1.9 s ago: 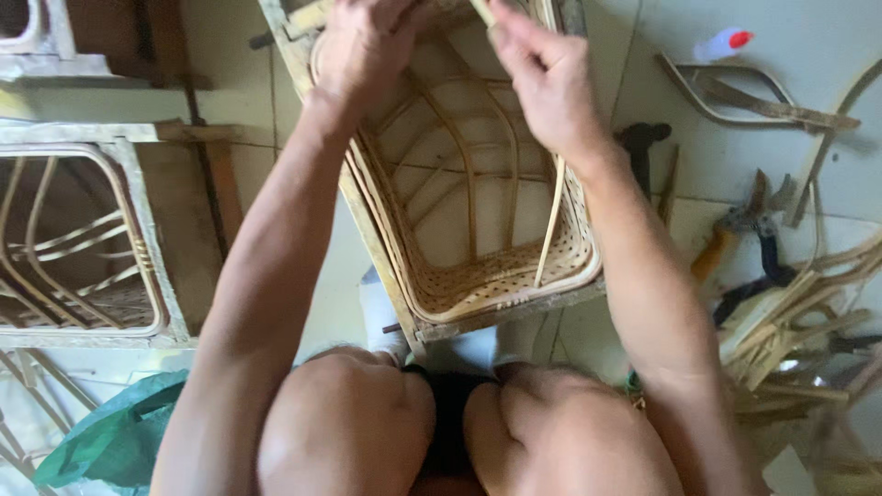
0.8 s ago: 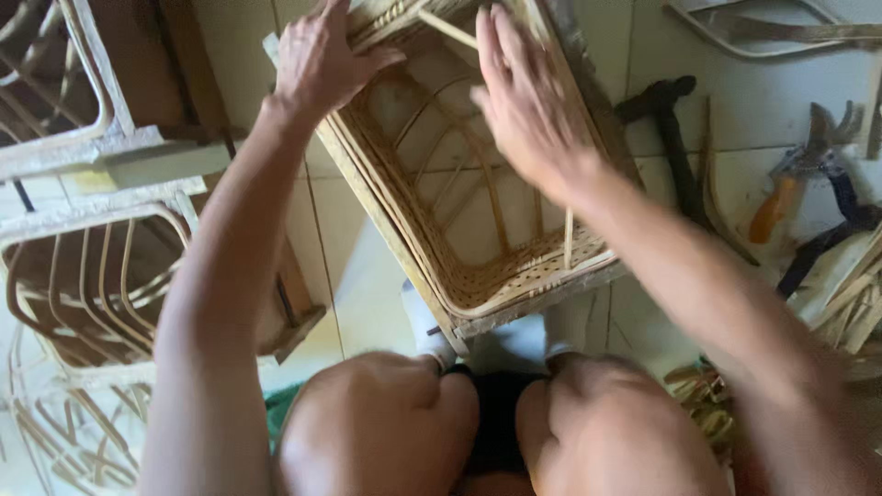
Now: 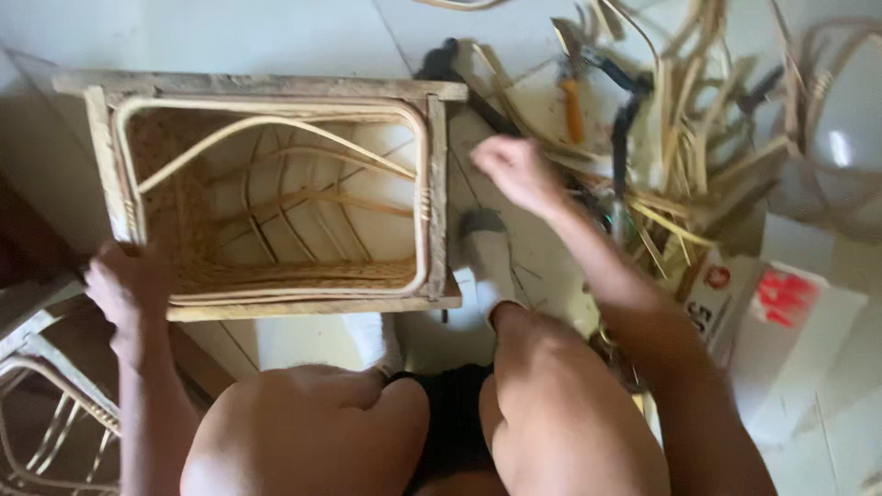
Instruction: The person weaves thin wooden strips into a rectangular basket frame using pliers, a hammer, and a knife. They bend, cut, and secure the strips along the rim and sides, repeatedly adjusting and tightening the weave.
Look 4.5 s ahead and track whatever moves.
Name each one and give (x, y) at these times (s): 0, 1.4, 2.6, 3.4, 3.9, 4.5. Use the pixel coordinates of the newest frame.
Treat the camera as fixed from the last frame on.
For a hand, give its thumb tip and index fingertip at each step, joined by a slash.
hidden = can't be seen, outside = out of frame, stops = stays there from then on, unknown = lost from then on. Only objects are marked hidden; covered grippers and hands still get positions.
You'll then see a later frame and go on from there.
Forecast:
woven basket in wooden frame: (273, 197) (355, 164) (331, 187) (305, 182) stops
hammer: (485, 110) (299, 257) (255, 119) (520, 220) (554, 207) (555, 192)
bent wooden strip: (269, 121) (269, 121) (269, 121) (269, 121) (248, 133) (265, 129)
left hand: (143, 250)/(148, 260) (201, 214)/(148, 208) (165, 185)/(148, 182) (363, 302)/(364, 281) (259, 156)/(234, 124) (273, 123)/(253, 103)
right hand: (485, 162)/(482, 155) (268, 245)/(252, 251) (196, 102)/(229, 108) (502, 225)/(501, 219) (537, 176)/(530, 168) (540, 162)/(547, 166)

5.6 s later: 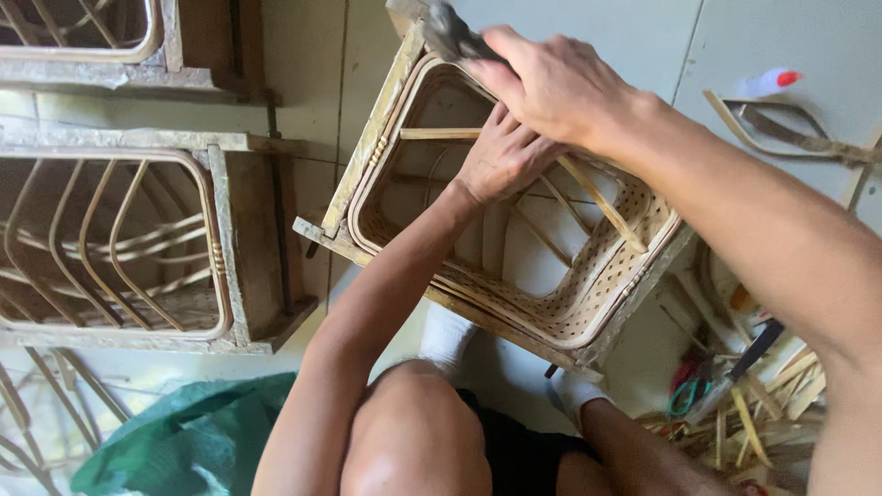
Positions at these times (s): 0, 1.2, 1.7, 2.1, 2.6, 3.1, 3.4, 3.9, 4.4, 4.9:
woven basket in wooden frame: (517, 200) (505, 214) (478, 198) (486, 196) (494, 191) (503, 191) (506, 188) (486, 196) (525, 205) (525, 206)
hammer: (517, 85) (720, 359) (666, 294) (668, 317) stops
red-handled pliers: (686, 375) (686, 375) (686, 375) (686, 375) (686, 375) (686, 375) (686, 375) (686, 375) (680, 391) (792, 401)
bent wooden strip: (551, 149) (555, 177) (528, 148) (535, 146) (537, 147) (549, 147) (549, 149) (534, 146) (515, 125) (515, 125)
left hand: (558, 152)/(566, 123) (614, 197)/(654, 114) (632, 189)/(685, 140) (639, 187)/(687, 136) (630, 144)/(690, 133) (626, 153)/(690, 132) (631, 146)/(697, 135) (623, 165)/(687, 136) (656, 191)/(719, 149) (669, 189)/(713, 145)
right hand: (476, 66)/(491, 52) (708, 316)/(717, 304) (647, 289)/(666, 277) (727, 363)/(738, 356) (772, 365)/(768, 363) (786, 298)/(794, 310) (743, 345)/(736, 352) (681, 383)/(715, 372) (670, 382)/(683, 397) (769, 411)/(798, 409)

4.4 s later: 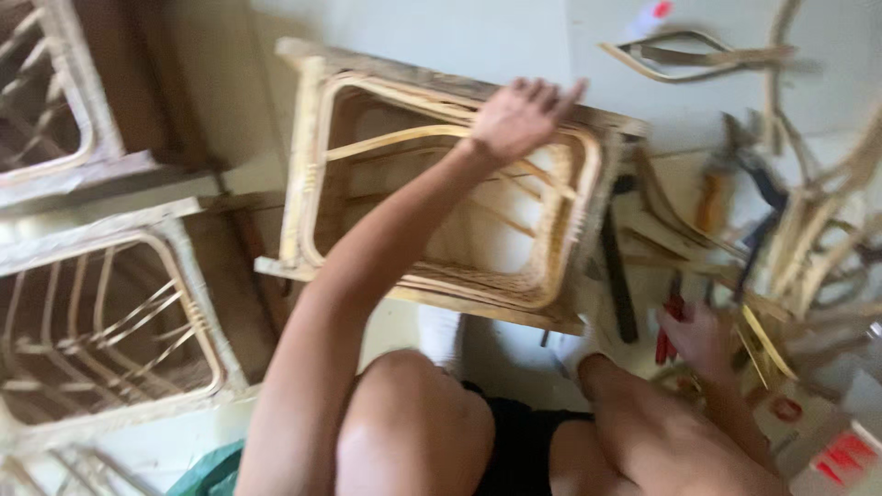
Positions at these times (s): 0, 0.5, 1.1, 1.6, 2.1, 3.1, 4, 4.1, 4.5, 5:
woven basket in wooden frame: (448, 190) (449, 192) (439, 196) (432, 196) (434, 192) (418, 199) (404, 193) (404, 196) (422, 189) (432, 189)
red-handled pliers: (671, 320) (740, 278) (580, 227) (572, 213) (579, 212) (372, 134) (370, 132) (371, 138) (590, 138) (744, 190)
left hand: (549, 135)/(578, 79) (560, 130)/(575, 79) (552, 119)/(587, 75) (560, 138)/(581, 81) (558, 135)/(574, 82) (311, 183)/(270, 161) (308, 181)/(278, 169) (308, 180)/(276, 168) (321, 178)/(296, 179) (323, 206)/(294, 197)
right hand: (657, 314)/(678, 326) (723, 295)/(750, 284) (580, 254)/(562, 220) (562, 230)/(556, 209) (574, 229)/(565, 218) (362, 166)/(369, 163) (367, 164)/(387, 160) (370, 166)/(385, 163) (551, 198)/(576, 182) (721, 247)/(759, 247)

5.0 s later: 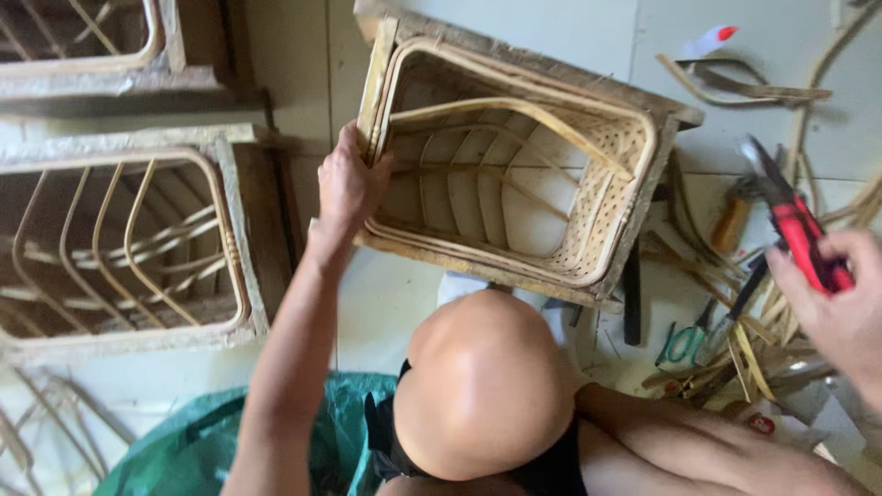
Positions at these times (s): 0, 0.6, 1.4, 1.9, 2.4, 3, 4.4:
woven basket in wooden frame: (503, 163) (511, 166) (422, 191) (449, 186) (472, 180) (478, 181) (491, 159)
red-handled pliers: (791, 220) (615, 318) (591, 330) stops
bent wooden strip: hidden hidden (636, 220) (687, 170) (609, 165) (478, 157) (502, 177)
left hand: (389, 157)/(361, 142) (391, 164)/(364, 148) (323, 223)/(315, 237) (350, 208)/(338, 211) (370, 174)/(346, 154) (370, 176)/(346, 150) (367, 167)/(372, 143)
right hand: (773, 268)/(809, 273) (614, 319)/(631, 318) (680, 203)/(681, 191) (712, 170)/(716, 159) unknown

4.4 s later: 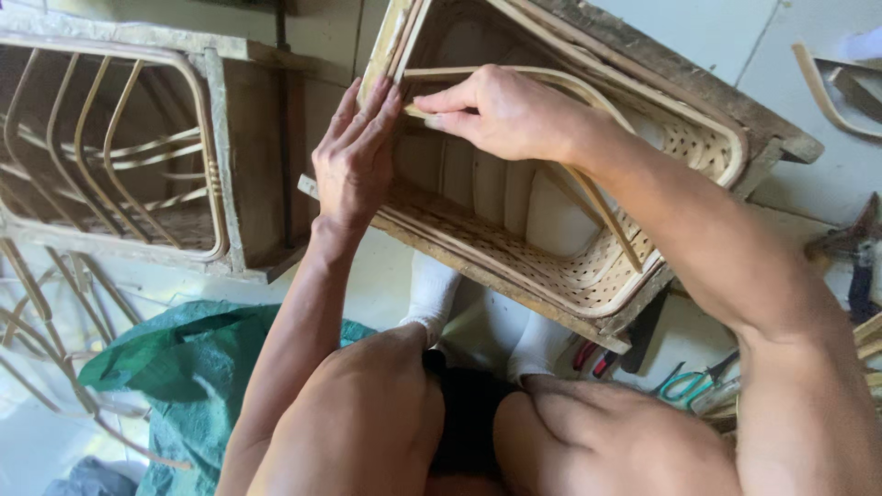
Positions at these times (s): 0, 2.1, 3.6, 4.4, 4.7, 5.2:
woven basket in wooden frame: (544, 145) (520, 159) (513, 155) (521, 154) (530, 150) (534, 149)
bent wooden strip: (558, 158) (545, 133) stops
left hand: (386, 118)/(396, 90) (485, 285)/(493, 246) (499, 301)/(509, 255) (369, 162)/(335, 119) (359, 162)/(326, 121) (358, 156)/(365, 128)
right hand: (435, 122)/(417, 103) (775, 331)/(781, 329) outside (388, 128)/(367, 102) (380, 154)/(366, 129) (389, 158)/(382, 142)

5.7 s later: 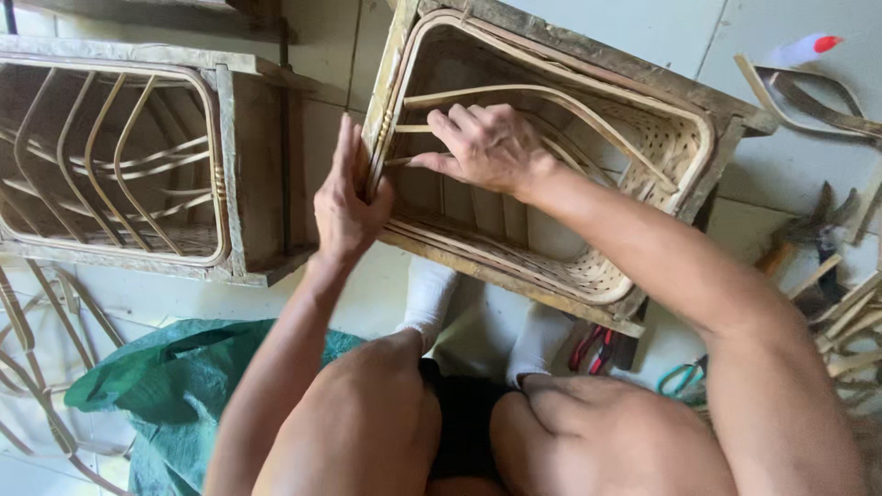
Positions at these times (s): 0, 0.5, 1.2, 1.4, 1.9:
woven basket in wooden frame: (537, 154) (547, 165) (529, 173) (533, 174) (535, 168)
hammer: (628, 338) (628, 338) (661, 279) (664, 278) (779, 228)
bent wooden strip: (503, 172) (533, 165) (532, 176) stops
left hand: (379, 174)/(337, 116) (619, 119)/(628, 11) (635, 128)/(659, 28) (632, 119)/(668, 23) (626, 107)/(673, 19)
right hand: (420, 161)/(440, 115) (658, 247)/(675, 228) (664, 305)/(677, 298) (664, 288)/(683, 281) (769, 262)/(756, 258)

